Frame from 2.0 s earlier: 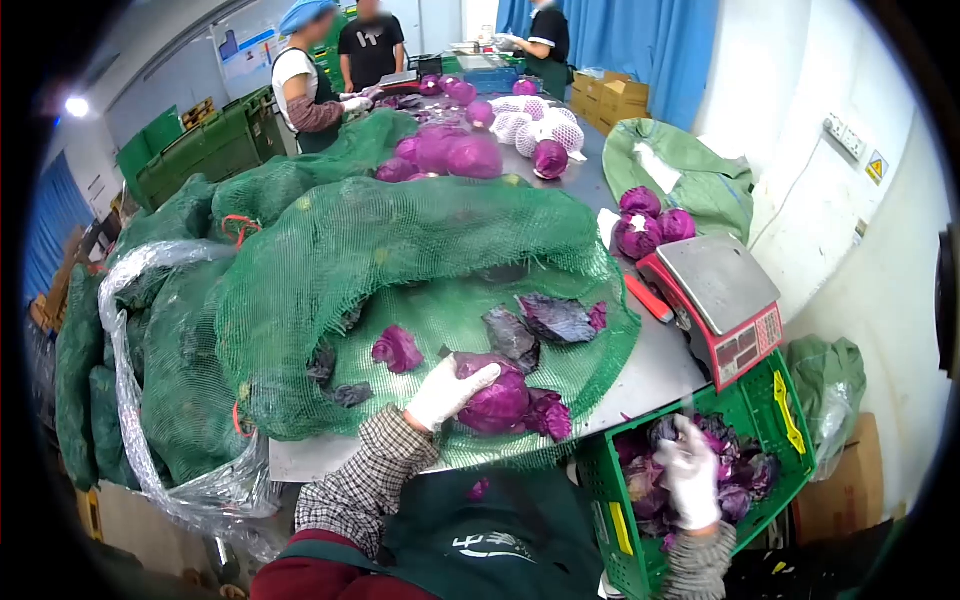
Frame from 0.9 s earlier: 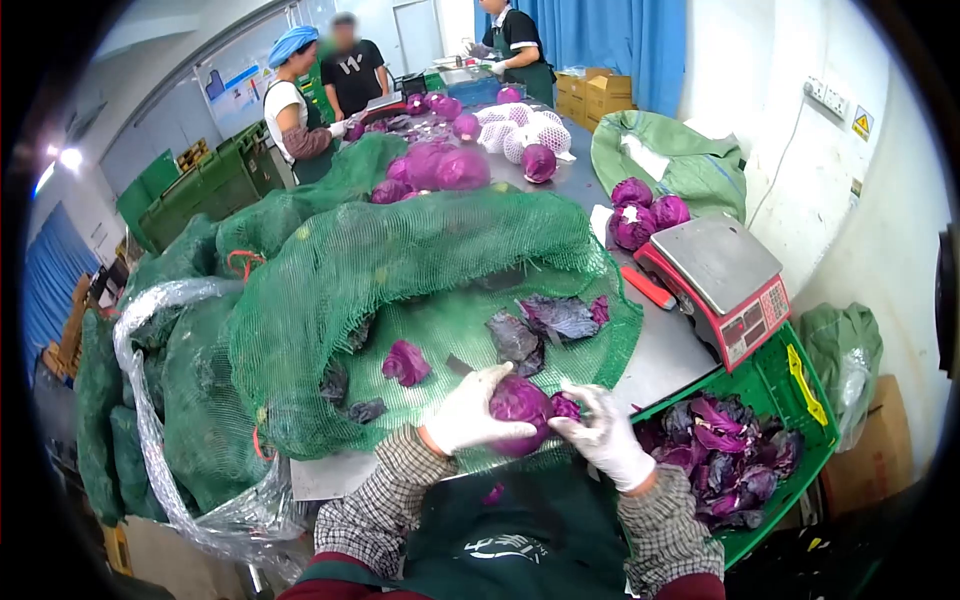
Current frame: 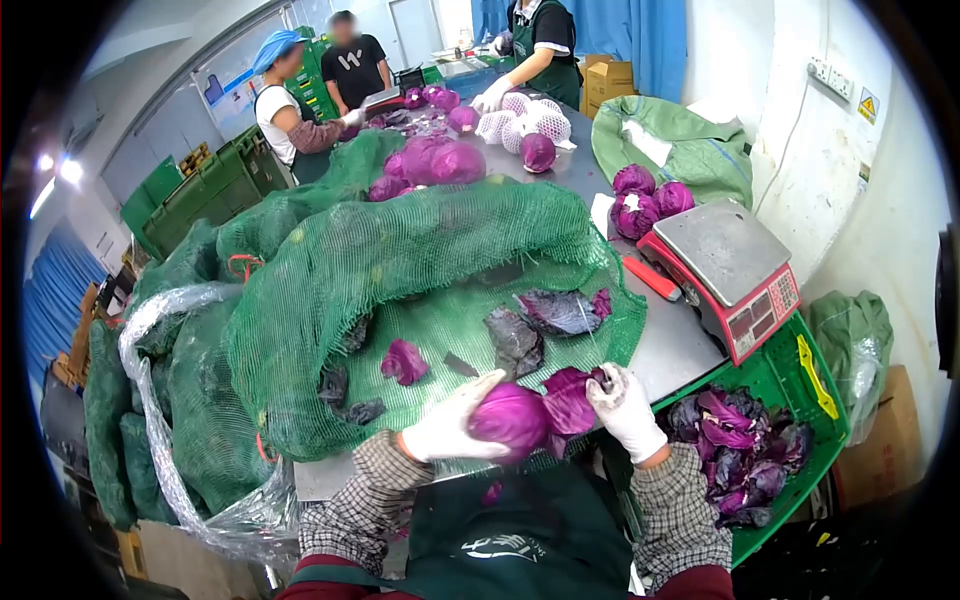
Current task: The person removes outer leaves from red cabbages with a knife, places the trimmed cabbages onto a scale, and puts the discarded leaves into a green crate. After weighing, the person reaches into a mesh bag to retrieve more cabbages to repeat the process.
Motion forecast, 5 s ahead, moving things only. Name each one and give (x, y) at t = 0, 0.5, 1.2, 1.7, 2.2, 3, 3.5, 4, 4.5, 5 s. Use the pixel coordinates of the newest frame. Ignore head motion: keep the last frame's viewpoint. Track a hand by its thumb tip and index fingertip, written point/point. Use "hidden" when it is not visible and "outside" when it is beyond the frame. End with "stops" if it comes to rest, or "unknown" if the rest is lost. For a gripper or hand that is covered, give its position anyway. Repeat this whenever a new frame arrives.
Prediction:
curved knife with wooden handle: (603, 381) (658, 396) (740, 460) (730, 463) (661, 346) (672, 342) stops
red cabbage: (507, 421) (456, 397) (729, 230) (760, 222) (760, 222) (652, 160) (507, 171) (471, 150) stops
trimmed red cabbage: (458, 165) (458, 165) (458, 165) (458, 165) (458, 165) (458, 165) (458, 165) (467, 158) (506, 139) (520, 159)
purple cabbage leaf: (570, 400) (611, 410) (723, 421) (723, 421) (723, 421) hidden hidden hidden hidden hidden
left hand: (502, 454)/(494, 370) (453, 408)/(446, 360) (731, 255)/(707, 195) (754, 196)/(725, 142) (747, 231)/(738, 165) (652, 182)/(646, 127) (504, 170)/(499, 159) (469, 171)/(471, 138) (484, 157)/(483, 141) (440, 179)/(427, 163)
right hand: (586, 386)/(593, 383) (650, 398)/(656, 390) (724, 482)/(736, 466) (721, 467)/(728, 450) (662, 363)/(665, 353) (661, 358)/(657, 350) stops

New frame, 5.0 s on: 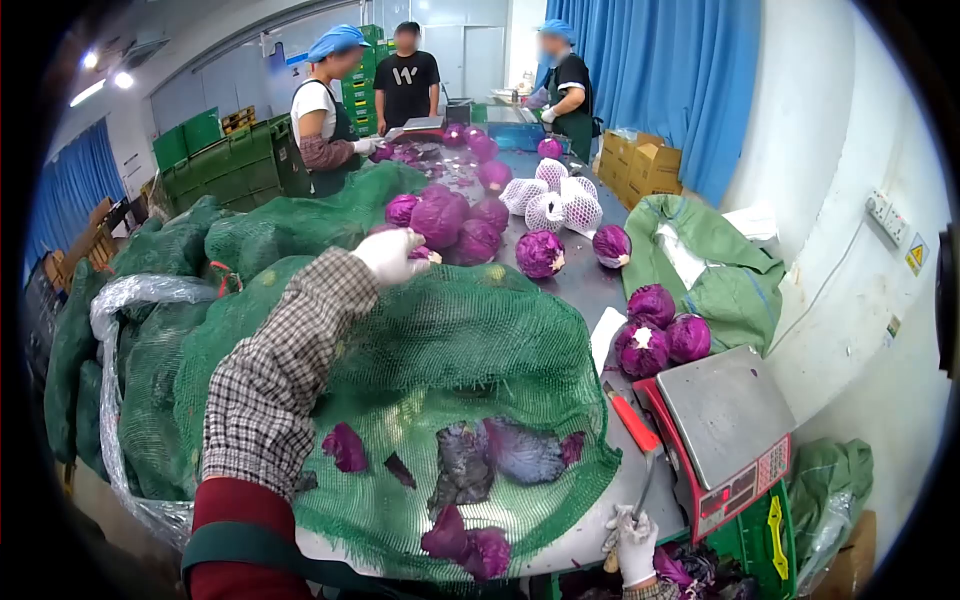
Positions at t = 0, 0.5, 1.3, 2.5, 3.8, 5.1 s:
curved knife with wooden handle: (639, 502) (641, 502) outside outside (489, 570) (505, 502)
red cabbage: hidden hidden (332, 371) (353, 419) (451, 531) (463, 510)
red cabbage with dark outer leaves: hidden hidden (275, 390) (343, 478) (376, 425) (376, 425)
green mesh bag: (398, 375) (398, 375) (337, 360) (381, 370) stops
left hand: (428, 268)/(421, 241) (437, 408)/(443, 359) (252, 350)/(238, 348) (335, 440)/(319, 387) (435, 558)/(439, 483) (457, 539)/(441, 468)
right hand: (620, 514)/(615, 512) (625, 509)/(621, 513) outside outside (459, 595)/(472, 568) (497, 527)/(502, 510)

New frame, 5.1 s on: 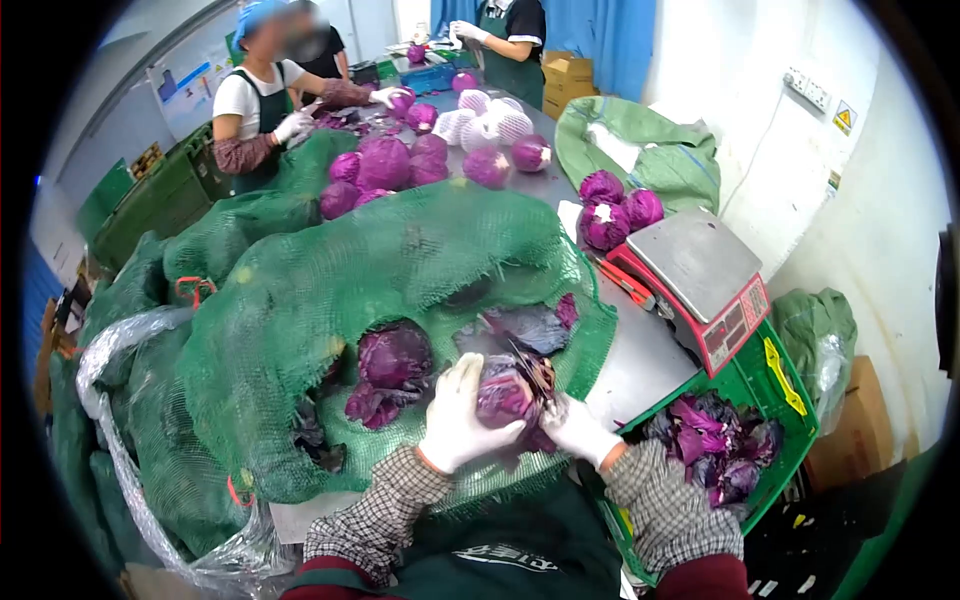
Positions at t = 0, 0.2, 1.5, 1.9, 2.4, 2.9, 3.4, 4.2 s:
curved knife with wooden handle: (537, 384) (516, 389) (542, 374) (581, 396) (719, 427) (570, 439) (627, 402) (714, 426)
red cabbage: (507, 396) (479, 421) (493, 425) (495, 455) (532, 414) (530, 380) (552, 391) (525, 372)
purple cabbage leaf: hidden hidden hidden (538, 418) (693, 430) (700, 430) hidden hidden
dark purple cabbage leaf: hidden hidden hidden hidden hidden (528, 462) (640, 469) (659, 491)
left hand: (513, 426)/(477, 357) (486, 459)/(447, 388) (493, 451)/(464, 394) (491, 483)/(460, 415) (553, 440)/(530, 357) (534, 416)/(506, 335) (546, 430)/(547, 348) (520, 404)/(502, 330)
right hand: (539, 409)/(536, 394) (521, 427)/(517, 391) (523, 380)/(523, 372) (567, 415)/(560, 413) (698, 443)/(717, 414) (560, 459)/(567, 431) (617, 419)/(626, 378) (693, 455)/(699, 448)

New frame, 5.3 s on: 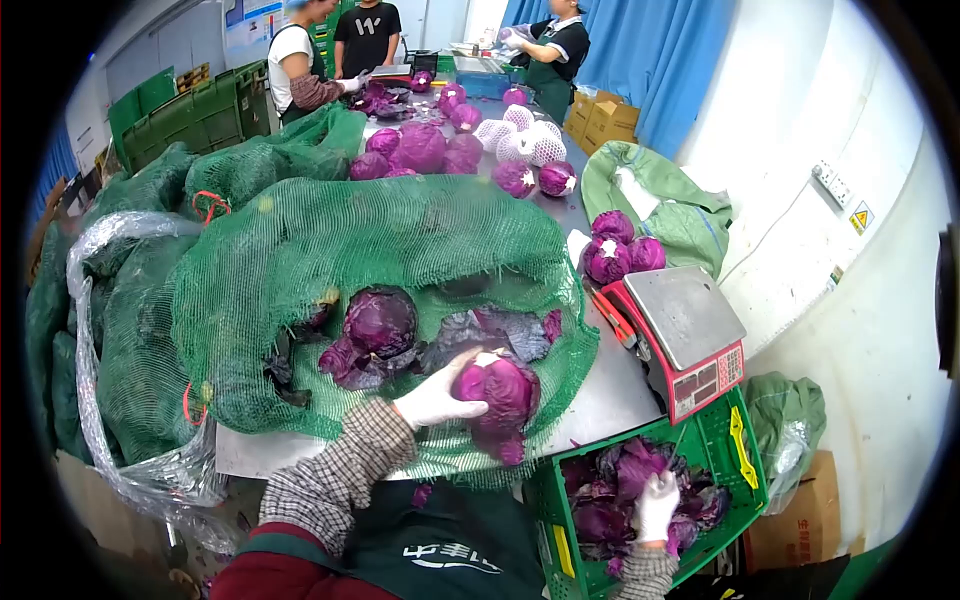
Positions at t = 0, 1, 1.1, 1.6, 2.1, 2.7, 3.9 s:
curved knife with wooden handle: (662, 480) (602, 392) (589, 404) (688, 469) (531, 385) (676, 447) (546, 430)
red cabbage: (498, 393) (510, 424) (475, 419) (471, 397) (499, 385) (470, 416) (522, 424)
purple cabbage leaf: hidden (566, 392) (554, 400) (651, 469) stops
left hand: (490, 414)/(485, 351) (479, 455)/(490, 383) (451, 447)/(453, 372) (460, 440)/(470, 355) (491, 432)/(490, 331) (444, 466)/(460, 391) (535, 449)/(531, 386)
right hand: (647, 473)/(653, 472) (581, 401)/(579, 398) (568, 413)/(567, 409) (677, 474)/(691, 468) (505, 413)/(534, 391) (654, 452)/(665, 439) (538, 458)/(560, 427)

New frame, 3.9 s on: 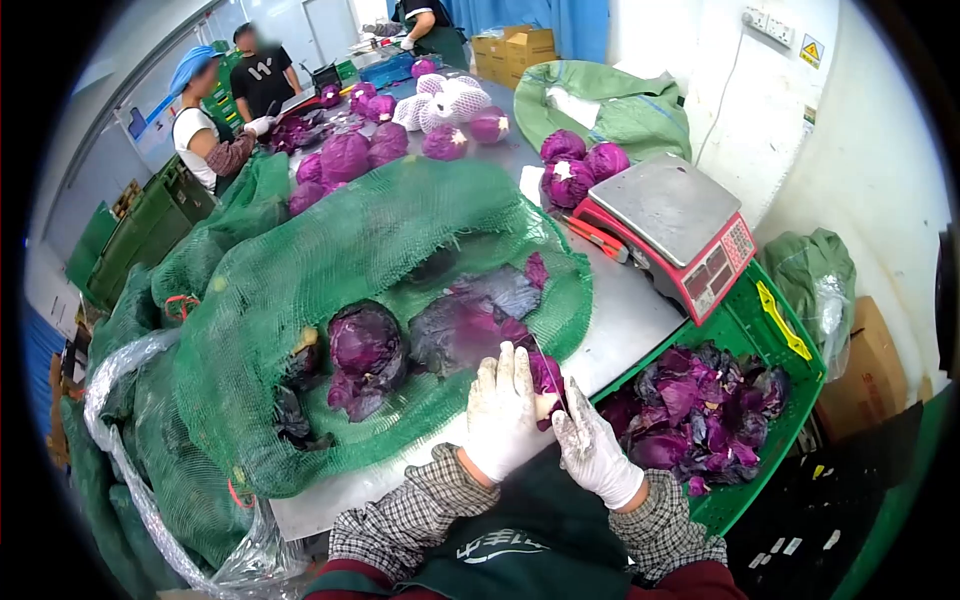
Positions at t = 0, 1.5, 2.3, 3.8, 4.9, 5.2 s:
curved knife with wooden handle: (557, 387) (553, 391) (639, 353) (560, 409) (544, 390) (518, 381)
red cabbage: (528, 390) (532, 410) (530, 415) (529, 402) (476, 416) (481, 404)
left hand: (554, 409)/(520, 348) (525, 457)/(522, 370) (512, 459)/(515, 374) (552, 440)/(522, 377) (476, 464)/(446, 372) (483, 449)/(463, 357)
right hand: (559, 419)/(571, 377) (561, 425)/(566, 395) (632, 355)/(633, 355) (562, 436)/(573, 397) (535, 421)/(536, 385) (513, 417)/(505, 382)

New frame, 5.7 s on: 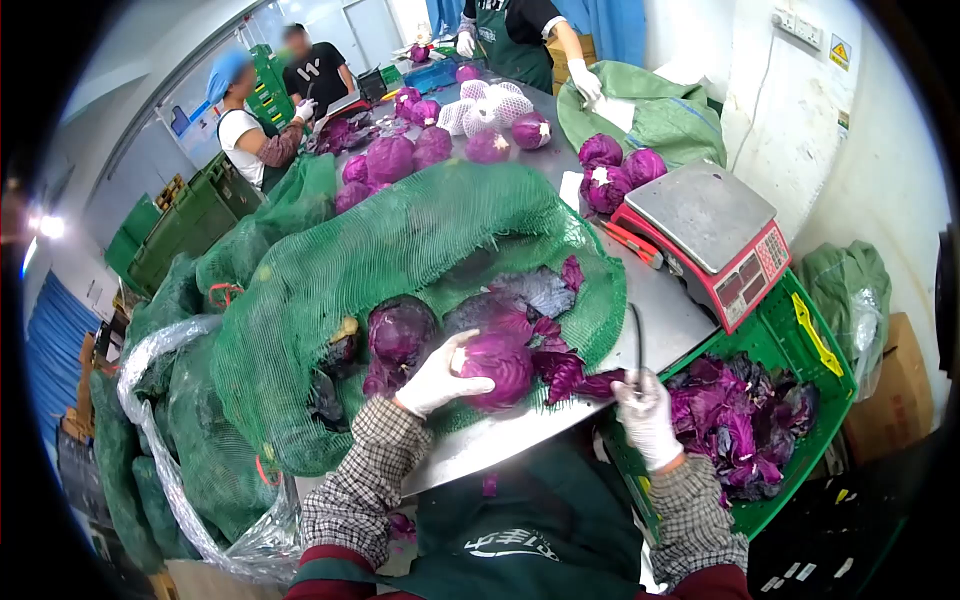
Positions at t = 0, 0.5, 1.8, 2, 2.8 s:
curved knife with wooden handle: (639, 360) (728, 389) (761, 181) (767, 166) (739, 289)
red cabbage: (495, 369) (526, 326) (711, 152) (713, 158) (717, 165)
left hand: (491, 388)/(481, 334) (508, 306)/(566, 302) (713, 147)/(697, 134) (710, 137)/(698, 137) (725, 194)/(730, 132)
right hand: (615, 388)/(623, 386) (710, 412)/(720, 395) (751, 175)/(746, 177) (755, 165)/(750, 166) (719, 287)/(720, 271)

